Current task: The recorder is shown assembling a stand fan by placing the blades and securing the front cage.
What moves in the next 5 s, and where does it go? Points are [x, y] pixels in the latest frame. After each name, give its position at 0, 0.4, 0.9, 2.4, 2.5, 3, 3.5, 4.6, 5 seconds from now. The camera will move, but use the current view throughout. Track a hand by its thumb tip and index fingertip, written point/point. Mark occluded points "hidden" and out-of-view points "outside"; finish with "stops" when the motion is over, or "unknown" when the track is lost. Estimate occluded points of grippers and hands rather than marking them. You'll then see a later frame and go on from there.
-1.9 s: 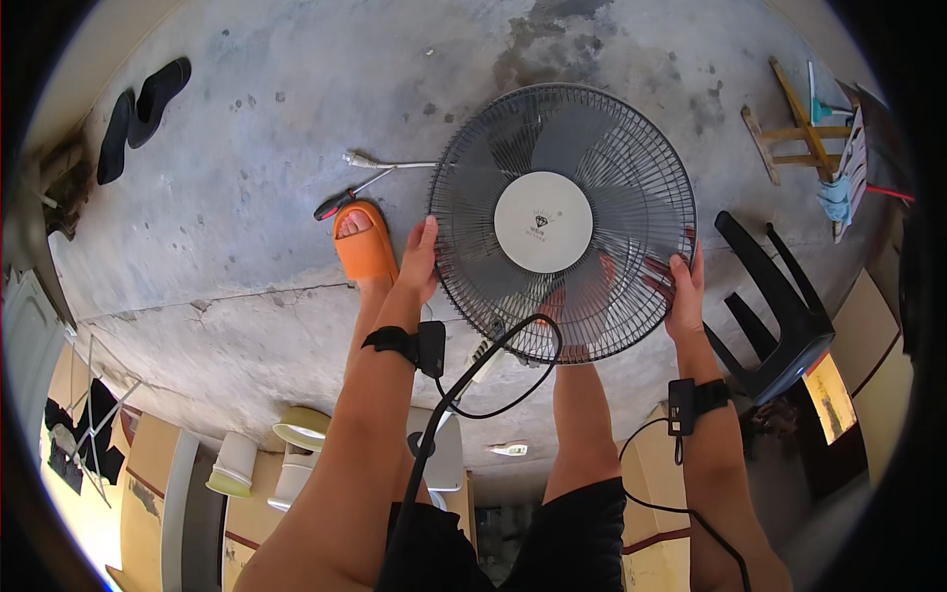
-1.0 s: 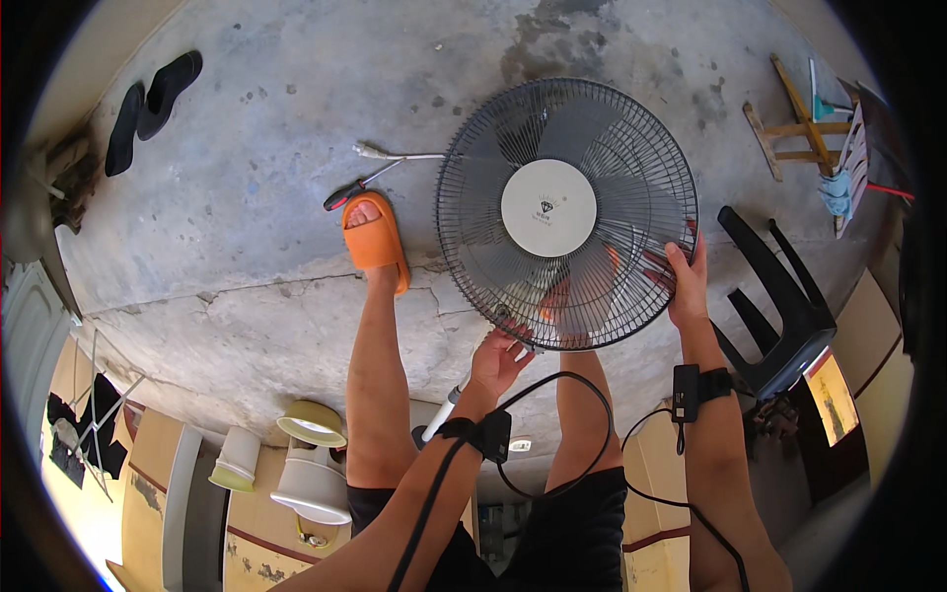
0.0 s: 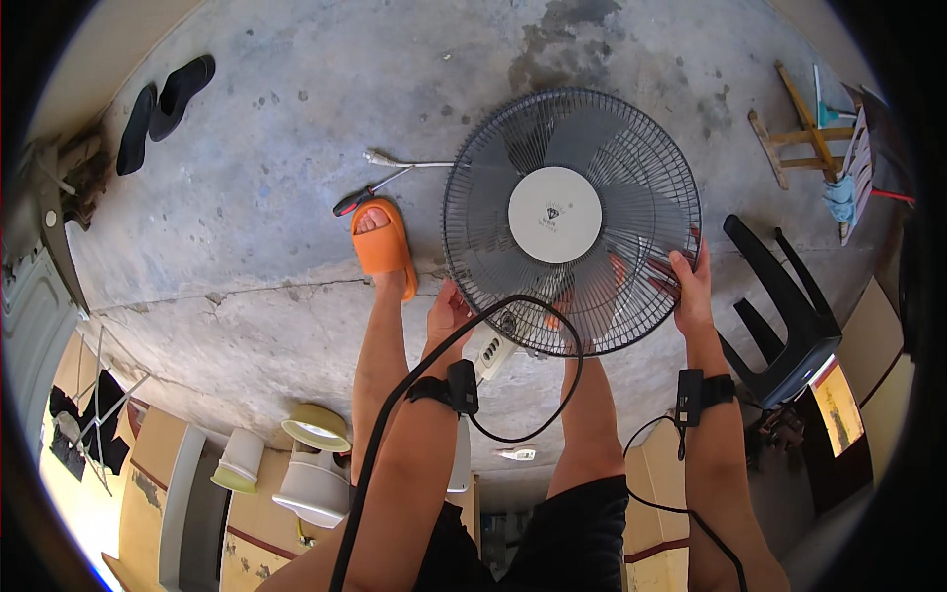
stand fan with round wire cage: [555, 215] [550, 211] [553, 193] [551, 222] stops
left hand: [450, 281]/[457, 283] [435, 250]/[441, 245] [451, 255]/[454, 234] [451, 204]/[445, 198] [449, 203]/[445, 199] [450, 205]/[443, 199] [452, 207]/[443, 202] stops
right hand: [673, 252]/[690, 230] [666, 259]/[693, 231] [678, 195]/[696, 173] [686, 208]/[696, 189] [684, 205]/[695, 186] [684, 197]/[695, 186] [685, 197]/[697, 183] [682, 200]/[700, 190] [666, 217]/[690, 195]

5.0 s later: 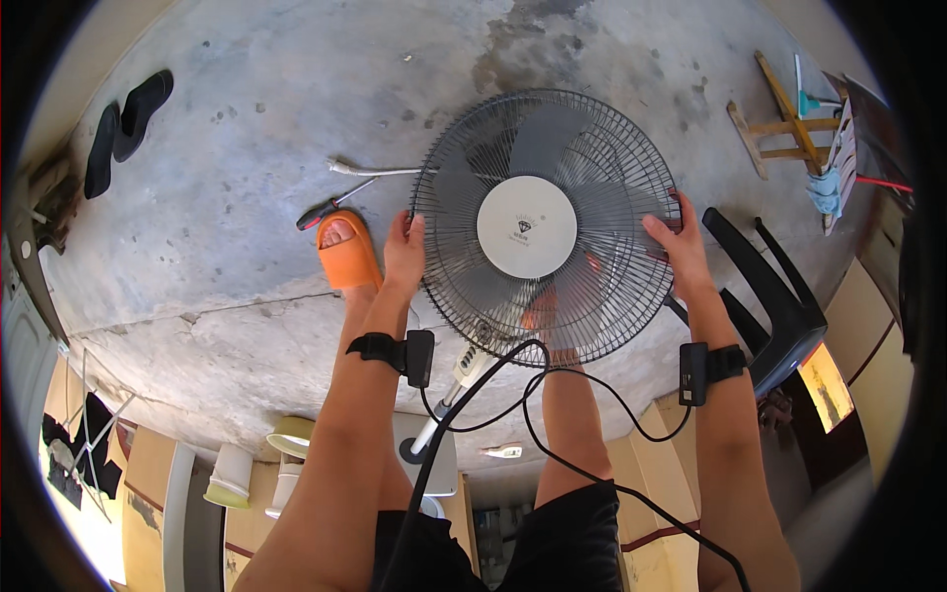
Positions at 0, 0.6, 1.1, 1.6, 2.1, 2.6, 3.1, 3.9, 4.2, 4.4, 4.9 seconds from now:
stand fan with round wire cage: [527, 226] [529, 225] [525, 226] [519, 226] [516, 230] [517, 230] [516, 229] [500, 231] stops
thin translucent plastic rim ring: [543, 89] [536, 89] [490, 42] [512, 90] [547, 95] [554, 101] [572, 78] [555, 89] [553, 88] [552, 86] [546, 100]
left hand: [417, 216]/[405, 213] [414, 262]/[430, 263] [388, 224]/[402, 222] [387, 231]/[384, 227] [449, 102]/[446, 99] [446, 109]/[446, 110] [465, 81]/[474, 71] [447, 106]/[462, 96] [453, 107]/[465, 96] [450, 108]/[463, 97] [449, 107]/[456, 95]
right hand: [644, 219]/[668, 194] [649, 217]/[670, 193] [644, 219]/[667, 189] [639, 218]/[662, 191] [633, 225]/[662, 197] [632, 227]/[661, 198] [630, 225]/[657, 195] [640, 218]/[673, 189] [667, 143]/[644, 139] [652, 145]/[625, 156] [652, 234]/[670, 181]

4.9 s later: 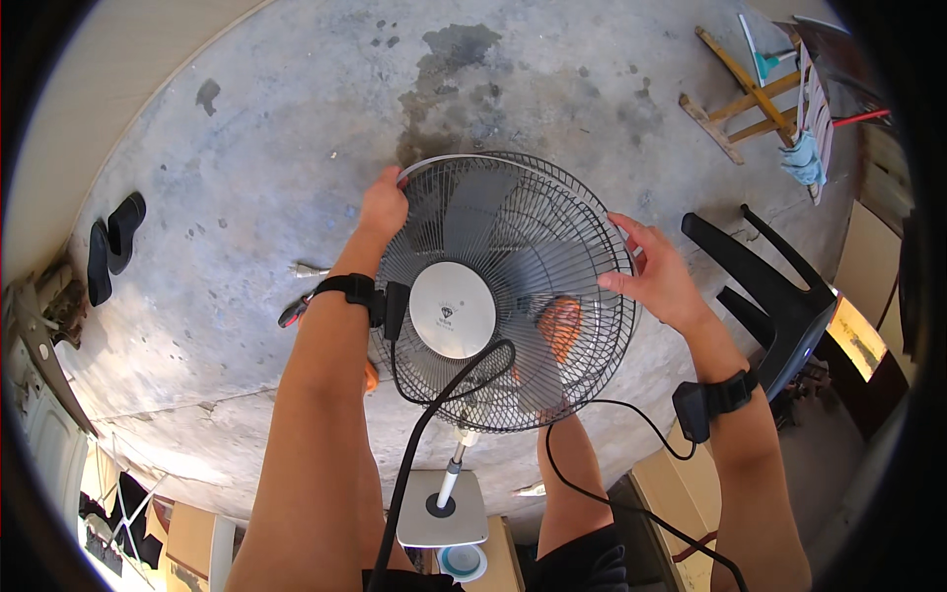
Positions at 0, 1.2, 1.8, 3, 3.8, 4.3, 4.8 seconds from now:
stand fan with round wire cage: [453, 309] [472, 313] stops
thin translucent plastic rim ring: [485, 155] [496, 133] [489, 133] [491, 143] [494, 149] stops
left hand: [392, 187]/[397, 173] [401, 191]/[391, 207] [401, 184]/[389, 199] [395, 190]/[393, 209] [396, 191]/[396, 205] unknown
right hand: [601, 284]/[615, 219] [609, 325]/[644, 285] [599, 325]/[637, 285] [635, 306]/[648, 275] [647, 282]/[641, 261] stops

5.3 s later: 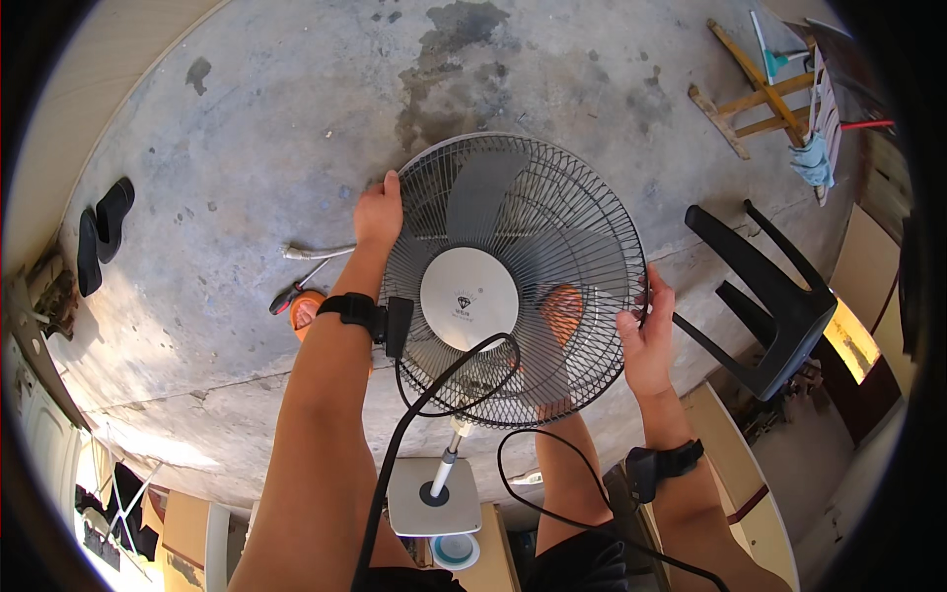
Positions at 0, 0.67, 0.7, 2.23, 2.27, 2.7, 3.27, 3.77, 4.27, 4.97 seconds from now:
stand fan with round wire cage: [469, 299] [478, 298] [478, 299] [516, 308] [515, 308] [509, 307] [506, 307] [509, 308] [509, 304] [509, 301]
left hand: [391, 171]/[390, 191] [396, 169]/[391, 188] [397, 171]/[391, 189] [404, 191]/[417, 181] [404, 190]/[418, 181] [404, 187]/[415, 174] [397, 183]/[405, 172] [396, 177]/[406, 167] [377, 215]/[384, 204] [380, 207]/[386, 198]
right hand: [617, 309]/[650, 270] [592, 315]/[652, 263] [592, 315]/[651, 263] [626, 319]/[668, 271] [626, 319]/[668, 271] [625, 319]/[664, 271] [620, 319]/[665, 271] [621, 320]/[666, 274] [620, 318]/[663, 272] [624, 312]/[665, 269]

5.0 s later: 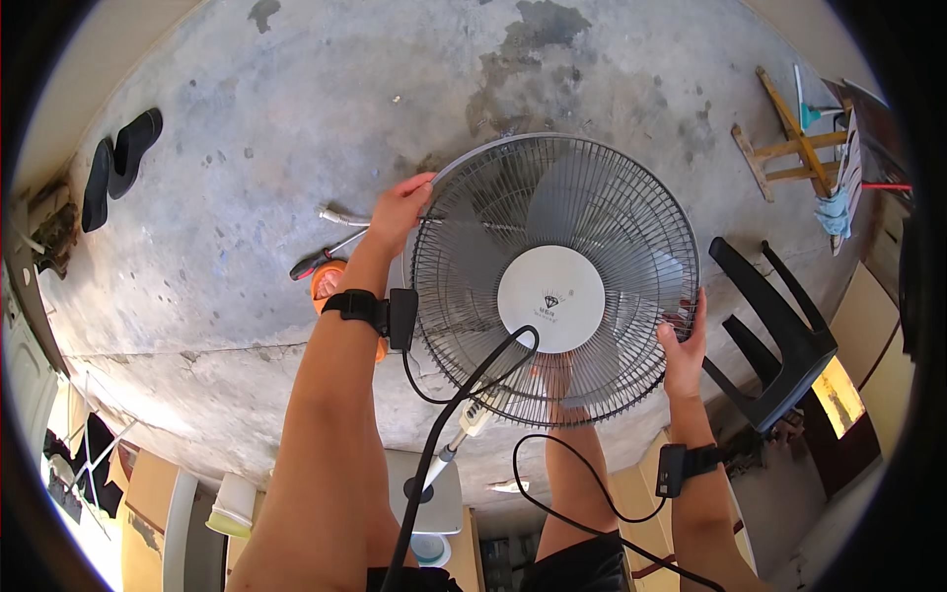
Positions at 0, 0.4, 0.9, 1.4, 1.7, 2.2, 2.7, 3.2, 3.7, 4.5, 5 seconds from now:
stand fan with round wire cage: [550, 299] [546, 298] [549, 281] [549, 264] [564, 275] [586, 286] [587, 285] [581, 284] [560, 285] [563, 289] [582, 304]
thin translucent plastic rim ring: [547, 135] [545, 135] [577, 127] [428, 179] [571, 123] [562, 134] [561, 132] [569, 134] [610, 146] [634, 159] [653, 173]
left hand: [429, 185]/[435, 177] [428, 190]/[434, 186] [413, 239]/[423, 245] [404, 235]/[417, 240] [417, 247]/[429, 250] [422, 255]/[433, 249] [425, 284]/[430, 266] [423, 302]/[425, 279] [445, 323]/[414, 299] [444, 327]/[409, 301] [466, 350]/[429, 318]
right hand: [658, 325]/[697, 290] [655, 323]/[696, 288] [660, 309]/[695, 279] [666, 297]/[694, 268] [673, 302]/[696, 273] [683, 307]/[699, 276] [684, 306]/[700, 277] [681, 305]/[697, 276] [667, 307]/[692, 276] [661, 314]/[685, 281] [664, 322]/[682, 288]

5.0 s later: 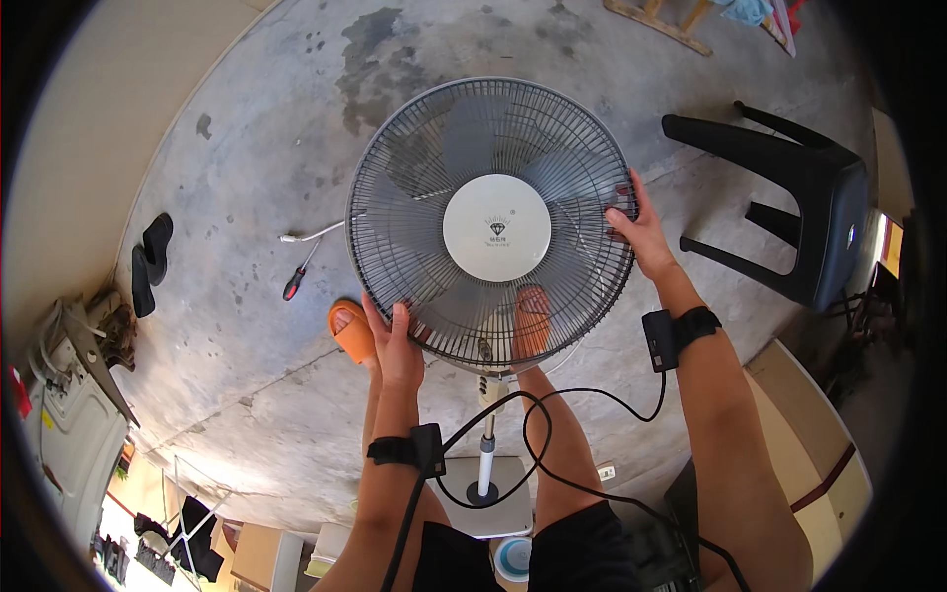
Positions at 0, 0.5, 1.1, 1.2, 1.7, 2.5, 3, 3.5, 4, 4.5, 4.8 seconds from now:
stand fan with round wire cage: [496, 228] [499, 228] [498, 231] [498, 232] [492, 233] [492, 235] [495, 241] [478, 250] [465, 252] [477, 248] [487, 242]
thin translucent plastic rim ring: [490, 78] [498, 77] [487, 79] [489, 78] [486, 80] [475, 81] [459, 91] [467, 94] [461, 98] [462, 94] [441, 70]
left hand: [396, 304]/[373, 291] [394, 308]/[370, 291] [395, 310]/[373, 296] [394, 310]/[372, 296] [391, 312]/[370, 299] [390, 311]/[373, 296] [389, 311]/[371, 298] [380, 313]/[367, 295] [372, 313]/[357, 292] [381, 313]/[369, 291] [388, 312]/[372, 293]
right hand: [606, 212]/[627, 175] [645, 173]/[626, 182] [633, 170]/[625, 182] [633, 174]/[625, 178] [634, 169]/[622, 180] [600, 95]/[600, 100] [524, 76]/[529, 107] [571, 131]/[565, 149] [560, 148]/[556, 155] [577, 115]/[566, 111] [566, 92]/[556, 85]

